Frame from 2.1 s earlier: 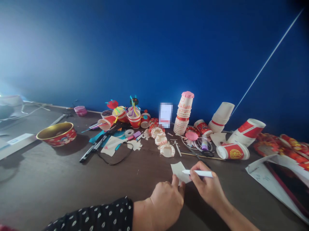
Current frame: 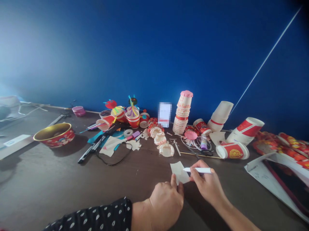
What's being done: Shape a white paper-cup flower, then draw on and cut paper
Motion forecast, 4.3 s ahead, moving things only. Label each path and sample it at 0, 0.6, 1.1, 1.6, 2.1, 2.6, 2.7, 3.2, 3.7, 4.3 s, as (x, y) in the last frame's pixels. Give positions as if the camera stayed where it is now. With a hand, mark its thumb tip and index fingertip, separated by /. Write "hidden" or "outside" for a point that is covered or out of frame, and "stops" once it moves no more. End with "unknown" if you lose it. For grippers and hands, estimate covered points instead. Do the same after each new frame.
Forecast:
white marker with orange end: (198, 170) (197, 171) (197, 175) (194, 175) (193, 178) (194, 179) (194, 179) (197, 175) stops
right hand: (191, 167)/(193, 173) (191, 169)/(194, 174) (190, 172)/(192, 179) (187, 172)/(190, 179) (186, 176)/(189, 183) (186, 176)/(190, 183) (187, 176)/(190, 183) (190, 173)/(192, 180) (188, 175)/(190, 182) (190, 173)/(192, 180)

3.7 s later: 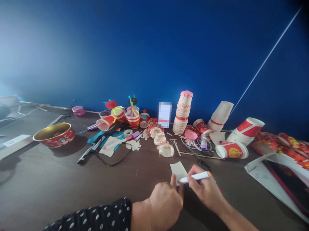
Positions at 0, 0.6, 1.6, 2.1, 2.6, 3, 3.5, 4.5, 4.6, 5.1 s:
white marker with orange end: (195, 178) (196, 176) (201, 171) (202, 170) (202, 170) (200, 170) (196, 167) (192, 166) stops
right hand: (188, 175)/(190, 182) (190, 173)/(192, 181) (195, 169)/(196, 176) (195, 168)/(196, 174) (194, 167)/(195, 174) (192, 167)/(194, 174) (189, 164)/(190, 168) stops

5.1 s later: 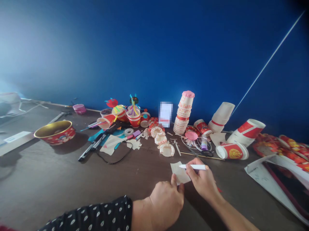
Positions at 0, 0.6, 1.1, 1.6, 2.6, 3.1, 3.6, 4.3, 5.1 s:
white marker with orange end: (194, 167) (194, 167) (196, 168) (196, 169) (197, 170) (198, 173) (196, 174) (197, 176) (198, 177)
right hand: (187, 165)/(189, 169) (187, 164)/(189, 169) (189, 165)/(191, 172) (190, 167)/(192, 173) (191, 168)/(193, 174) (191, 169)/(193, 177) (189, 171)/(191, 178) (191, 173)/(194, 180) (191, 175)/(195, 182)

